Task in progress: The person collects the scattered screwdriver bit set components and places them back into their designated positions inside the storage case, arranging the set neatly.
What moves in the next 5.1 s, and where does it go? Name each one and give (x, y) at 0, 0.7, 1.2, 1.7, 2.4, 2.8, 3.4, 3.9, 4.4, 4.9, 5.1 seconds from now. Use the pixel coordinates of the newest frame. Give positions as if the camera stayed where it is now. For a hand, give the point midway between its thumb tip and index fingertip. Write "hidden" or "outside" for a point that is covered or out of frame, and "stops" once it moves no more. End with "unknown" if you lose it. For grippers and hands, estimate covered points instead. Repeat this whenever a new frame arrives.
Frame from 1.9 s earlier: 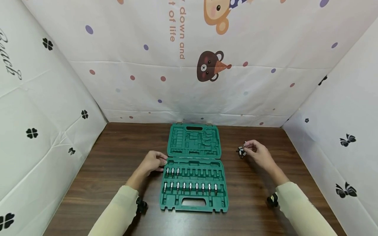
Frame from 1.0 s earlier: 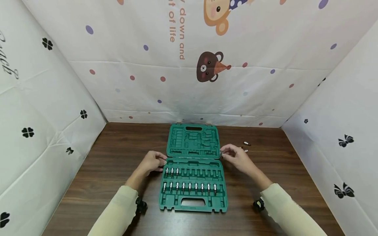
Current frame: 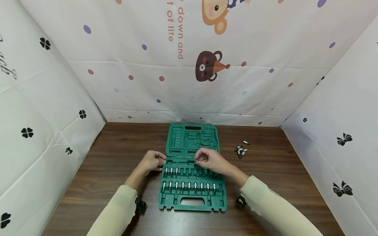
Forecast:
chrome socket bit: (196, 161) (184, 166) (181, 170) stops
right hand: (197, 163) (184, 169) (181, 171) (180, 171) (180, 170) (180, 170) (181, 169) (189, 165) (203, 161) (222, 155) (229, 152)

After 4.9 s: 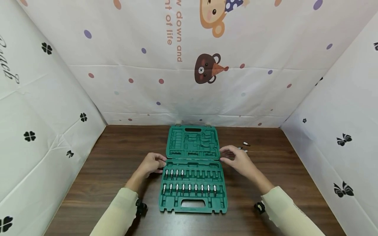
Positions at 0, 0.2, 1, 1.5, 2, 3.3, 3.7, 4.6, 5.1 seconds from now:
chrome socket bit: (246, 144) (246, 144) (246, 144) (246, 143) (246, 143) (247, 142) (244, 144) (221, 153) (208, 161)
right hand: (222, 156) (229, 153) (248, 145) (248, 143) (247, 144) (249, 144) (245, 145) (222, 155) (208, 163)

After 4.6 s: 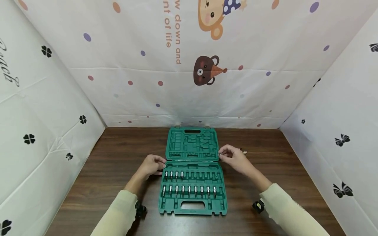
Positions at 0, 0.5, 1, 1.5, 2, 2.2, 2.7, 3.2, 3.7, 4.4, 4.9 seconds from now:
chrome socket bit: (221, 154) (208, 162) (194, 169) (189, 173) stops
right hand: (221, 156) (208, 165) (195, 171) (188, 175) (186, 176) (186, 176) (186, 173) (186, 174) (186, 173) (188, 172) (199, 165)

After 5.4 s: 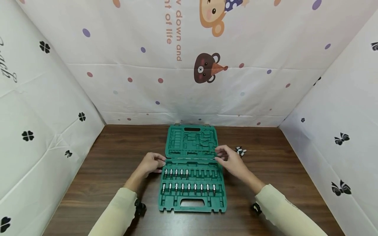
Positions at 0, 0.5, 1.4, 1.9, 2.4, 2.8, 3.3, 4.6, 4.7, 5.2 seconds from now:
chrome socket bit: hidden hidden (241, 154) (241, 154) (243, 154) (243, 155) (243, 154) (217, 159) (215, 159) (202, 164)
right hand: (217, 155) (234, 152) (245, 153) (245, 154) (246, 156) (246, 156) (245, 155) (218, 160) (216, 161) (202, 166)

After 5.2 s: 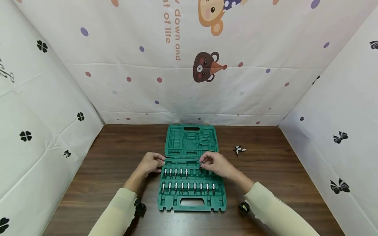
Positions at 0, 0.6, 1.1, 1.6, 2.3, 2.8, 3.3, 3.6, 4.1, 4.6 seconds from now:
chrome socket bit: (201, 163) (193, 169) (192, 172) stops
right hand: (202, 166) (194, 171) (192, 174) (191, 173) (190, 171) (190, 171) (190, 170) (190, 170) (192, 169) (200, 165)

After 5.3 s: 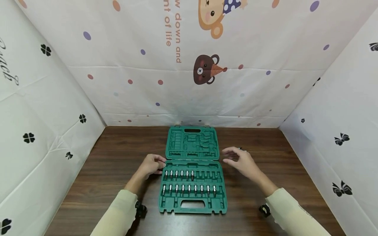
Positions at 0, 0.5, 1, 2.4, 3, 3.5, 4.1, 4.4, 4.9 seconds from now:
chrome socket bit: (244, 151) (244, 151) (244, 151) (244, 153) (245, 154) (240, 155) (228, 154) (221, 156) (213, 159)
right hand: (225, 157) (240, 153) (246, 151) (246, 155) (247, 156) (241, 156) (229, 156) (223, 158) (214, 161)

